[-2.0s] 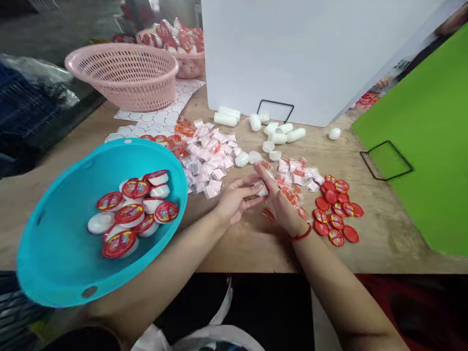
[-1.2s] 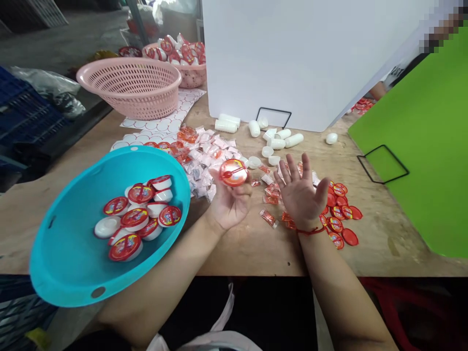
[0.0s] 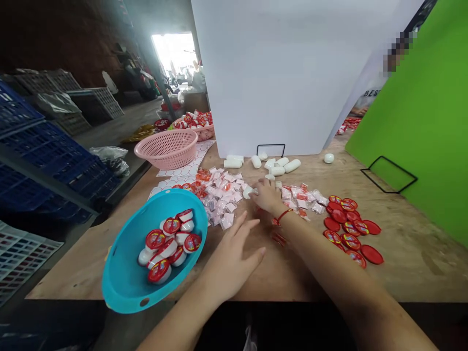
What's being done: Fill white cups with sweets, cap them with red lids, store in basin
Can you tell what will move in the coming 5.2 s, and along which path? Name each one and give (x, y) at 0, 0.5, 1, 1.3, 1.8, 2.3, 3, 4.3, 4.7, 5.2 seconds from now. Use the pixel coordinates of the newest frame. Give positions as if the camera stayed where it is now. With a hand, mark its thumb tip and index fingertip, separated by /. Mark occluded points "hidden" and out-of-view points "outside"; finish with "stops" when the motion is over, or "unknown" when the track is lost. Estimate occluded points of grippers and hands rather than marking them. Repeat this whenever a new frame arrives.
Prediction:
white cup: (248, 192) (255, 197) (243, 196) (241, 196) (242, 197) (242, 197) (258, 202) (262, 214) (258, 212) (263, 211)
white cup: hidden (255, 200) (251, 211) (247, 216) (249, 217) (248, 215) (258, 224) (259, 232) stops
red printed lid: hidden hidden hidden hidden hidden hidden hidden (288, 192) (259, 209) (263, 206)
left hand: (260, 247)/(257, 221) (257, 197)/(255, 194) (237, 190)/(252, 197) (232, 191)/(245, 193) (236, 194)/(239, 189) (235, 193)/(239, 189) (264, 200)/(263, 199) (266, 213)/(269, 205) (267, 208)/(262, 207) (265, 207)/(264, 198)
right hand: (251, 194)/(252, 188) (264, 194)/(267, 199) (249, 220)/(251, 216) (274, 196)/(274, 195) (262, 206)/(261, 206) (262, 202)/(263, 205) (262, 196)/(260, 197) (290, 191)/(287, 185) (260, 207)/(257, 204) (262, 219)/(258, 205)

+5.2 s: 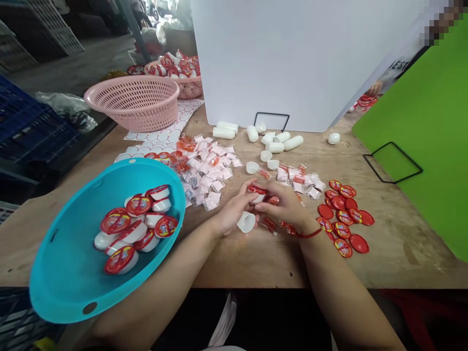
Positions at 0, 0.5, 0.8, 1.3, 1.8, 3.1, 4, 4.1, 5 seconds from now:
white cup: (257, 196) (257, 191) (258, 193) (256, 196) (256, 195) (168, 210) stops
white cup: (246, 222) (246, 223) (246, 219) (244, 213) (246, 212) hidden (251, 199) (252, 199) (248, 191)
red wrapped sweet: hidden hidden hidden hidden hidden hidden (294, 176) (291, 171) (270, 179)
left hand: (260, 193)/(258, 180) (265, 192)/(265, 192) (265, 192)/(263, 192) (260, 191)/(257, 188) (258, 187)/(255, 187) (252, 185)/(252, 181) (261, 205)/(264, 192) (262, 205)/(264, 192) (264, 199)/(257, 179)
right hand: (254, 206)/(251, 188) (260, 195)/(268, 202) (260, 194)/(269, 203) (254, 197)/(266, 203) (250, 203)/(263, 201) (209, 180)/(211, 159) (291, 181)/(292, 172) (285, 179)/(286, 169) (267, 183)/(274, 180)

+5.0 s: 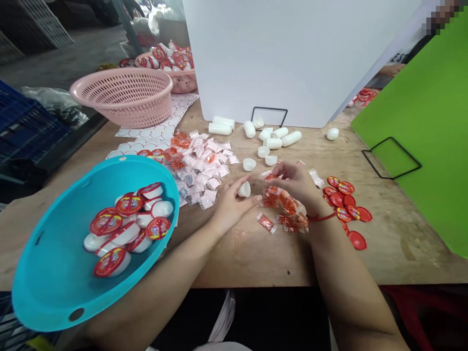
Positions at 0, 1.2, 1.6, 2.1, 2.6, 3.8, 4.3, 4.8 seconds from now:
white cup: (244, 189) (250, 196) (242, 188) (247, 190) (252, 185) (250, 189) (260, 173) (135, 220)
red printed lid: hidden (321, 197) (250, 178) (248, 184) (253, 179) (250, 182) (260, 164) (140, 213)
red wrapped sweet: (268, 175) (250, 194) hidden hidden hidden hidden hidden hidden
left hand: (261, 197)/(254, 176) (259, 191)/(252, 184) (253, 187)/(243, 180) (247, 189)/(242, 173) (252, 183)/(249, 170) (249, 184)/(243, 182) (234, 171)/(242, 166) unknown
right hand: (265, 180)/(272, 177) (315, 206)/(316, 199) (245, 186)/(246, 179) (243, 193)/(238, 181) (247, 190)/(244, 175) (246, 194)/(244, 183) (263, 172)/(261, 165) (229, 177)/(229, 161)

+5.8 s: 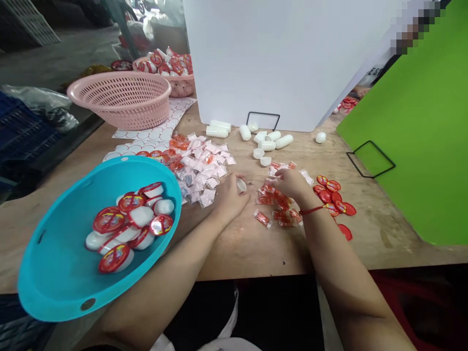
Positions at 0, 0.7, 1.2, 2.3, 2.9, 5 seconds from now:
white cup: (241, 185) (246, 186) (246, 181) (247, 188) (242, 189) (167, 209)
red printed lid: hidden hidden hidden (314, 215) (241, 184) hidden
red wrapped sweet: (275, 174) (266, 176) (250, 178) (247, 187) hidden hidden
left hand: (244, 195)/(244, 177) (250, 195)/(253, 180) (255, 182)/(253, 174) (251, 188)/(249, 183) (245, 186)/(236, 179) unknown
right hand: (271, 183)/(275, 179) (266, 179)/(269, 175) (253, 180)/(255, 178) (314, 220)/(315, 214) (240, 199)/(233, 183) (238, 157)/(242, 148)

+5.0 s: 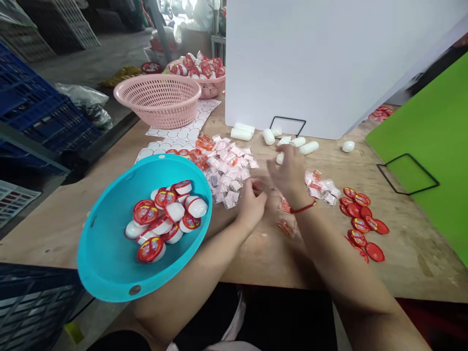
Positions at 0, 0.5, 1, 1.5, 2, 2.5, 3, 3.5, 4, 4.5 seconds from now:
white cup: hidden (270, 167) (265, 188) (266, 192) (266, 193) (272, 191) (277, 190) (269, 191) stops
white cup: (281, 158) (285, 174) hidden hidden hidden hidden hidden (304, 194) hidden hidden
red printed lid: hidden hidden hidden hidden hidden hidden (357, 201) (357, 201) (351, 203) (277, 185)
red wrapped sweet: hidden hidden (288, 195) (293, 188) (299, 191) (303, 193) (282, 188) (273, 189) (272, 192) hidden
right hand: (266, 161)/(271, 153) (275, 174)/(274, 173) (291, 198)/(287, 192) (292, 188)/(292, 189) (296, 191)/(298, 195) (300, 199)/(299, 198) (284, 189)/(287, 193) (290, 187)/(289, 185) (349, 209)/(353, 205) (275, 185)/(282, 187)

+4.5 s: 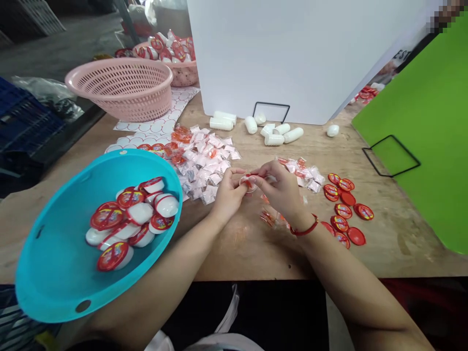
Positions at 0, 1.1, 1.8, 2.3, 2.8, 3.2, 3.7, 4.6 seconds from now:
white cup: (248, 183) (256, 180) (255, 183) (262, 176) (209, 181) (162, 185) stops
white cup: hidden hidden hidden (265, 197) (236, 177) (240, 178) (241, 176) (249, 181)
red printed lid: (250, 176) (255, 174) (254, 176) (260, 166) (206, 178) (165, 188) stops
red wrapped sweet: hidden hidden hidden hidden hidden (264, 184) (267, 180) (253, 179)
left hand: (253, 182)/(244, 174) (257, 179)/(250, 174) (258, 183)/(247, 179) (245, 171)/(245, 173) (234, 173)/(252, 178) (243, 168)/(238, 174) (241, 169)/(239, 168) (254, 175)/(252, 172)
right hand: (250, 177)/(258, 178) (254, 188)/(254, 174) (255, 189)/(253, 178) (261, 185)/(254, 167) (231, 189)/(217, 163) (262, 177)/(275, 160) (267, 183)/(267, 181) (252, 183)/(252, 170)

